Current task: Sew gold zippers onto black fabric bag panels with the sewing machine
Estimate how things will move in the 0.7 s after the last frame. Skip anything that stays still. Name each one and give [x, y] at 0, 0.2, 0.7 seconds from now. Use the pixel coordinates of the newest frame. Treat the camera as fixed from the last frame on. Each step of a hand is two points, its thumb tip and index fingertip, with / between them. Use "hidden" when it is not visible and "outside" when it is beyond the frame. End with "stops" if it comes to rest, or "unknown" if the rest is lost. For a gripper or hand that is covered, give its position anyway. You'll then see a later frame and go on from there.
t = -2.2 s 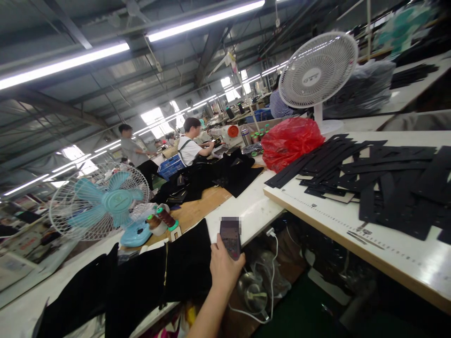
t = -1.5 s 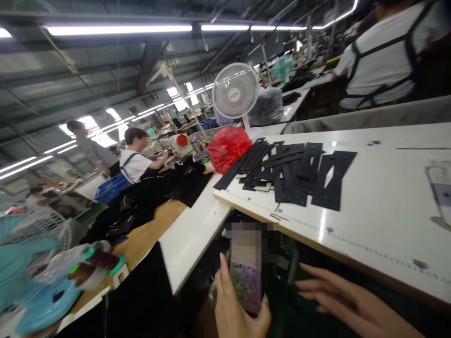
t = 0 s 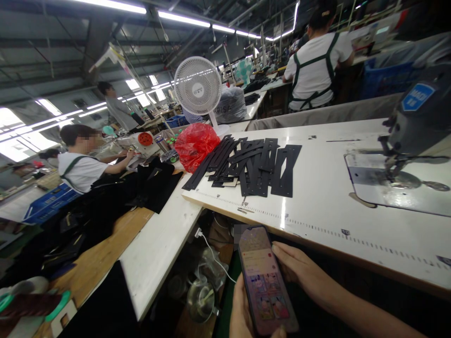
right hand: [268, 249]/[268, 262] [268, 251]/[266, 266] [268, 257]/[252, 249]

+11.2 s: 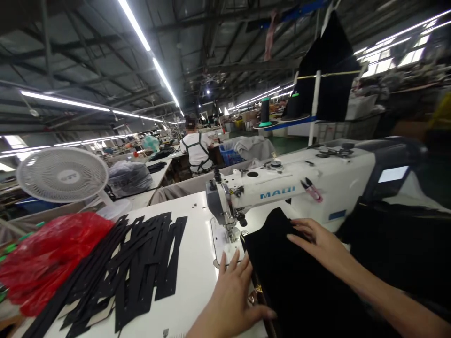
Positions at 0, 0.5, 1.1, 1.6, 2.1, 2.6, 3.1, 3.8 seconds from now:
black fabric panel with gold zipper: [296, 277] [299, 277] [305, 281] [292, 269] [298, 285] [297, 282] [302, 284] [301, 287]
left hand: [276, 324]/[258, 256] [272, 321]/[254, 258] [266, 309]/[254, 251] [256, 287]/[245, 251] [273, 315]/[246, 247] [276, 318]/[246, 248] [276, 327]/[247, 248] [265, 318]/[259, 282]
right hand: [288, 235]/[289, 231] [306, 245]/[297, 247] [302, 219]/[296, 238] [284, 221]/[284, 227] [283, 216]/[283, 214] [283, 268]/[278, 240] [345, 282]/[368, 299] [261, 281]/[250, 257]

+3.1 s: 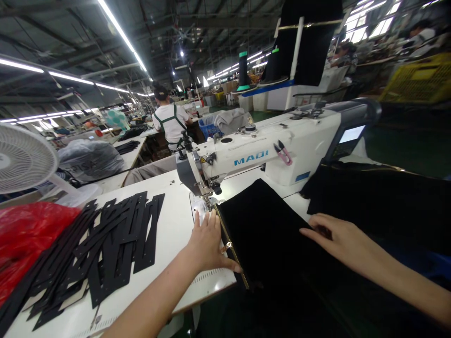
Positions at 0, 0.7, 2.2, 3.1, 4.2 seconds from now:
black fabric panel with gold zipper: [268, 237] [267, 239] [259, 234] [252, 231] [265, 243]
black slotted zipper frame strip: [151, 231] [151, 231] [163, 246] [211, 251] [230, 262]
left hand: [245, 273]/[222, 215] [235, 268]/[232, 241] [171, 285]/[166, 256] [200, 285]/[202, 263] [207, 247]/[221, 232]
right hand: [301, 229]/[316, 238] [233, 241]/[225, 222] [239, 247]/[224, 248] [225, 246]/[216, 219] [226, 243]/[215, 225]

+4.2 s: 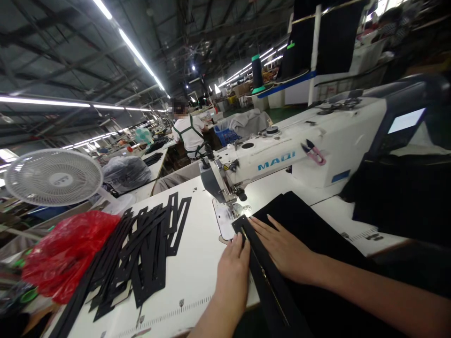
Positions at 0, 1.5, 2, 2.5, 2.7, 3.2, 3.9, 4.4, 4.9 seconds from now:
black fabric panel with gold zipper: [303, 253] [294, 226] [292, 226] [291, 230] [296, 233] [283, 223] [282, 226] [284, 232] [285, 234]
black slotted zipper frame strip: [263, 272] [254, 223] [250, 223] [251, 236] [256, 241] [246, 234] [246, 237] [250, 242] [250, 245]
right hand: [257, 251]/[243, 233] [251, 233]/[244, 217] [245, 233]/[237, 215] [247, 233]/[242, 215] [253, 243]/[242, 223] [247, 233]/[234, 216] [248, 230]/[234, 215] unknown

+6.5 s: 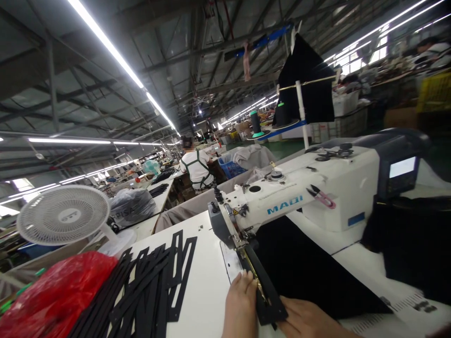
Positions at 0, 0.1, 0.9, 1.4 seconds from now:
black fabric panel with gold zipper: [300, 272] [300, 269] [291, 256] [291, 257]
black slotted zipper frame strip: [259, 280] [257, 275] [251, 267] [255, 271]
left hand: [247, 288]/[258, 280] [247, 283]/[256, 276] [239, 282]/[240, 291] [261, 298]/[271, 293]

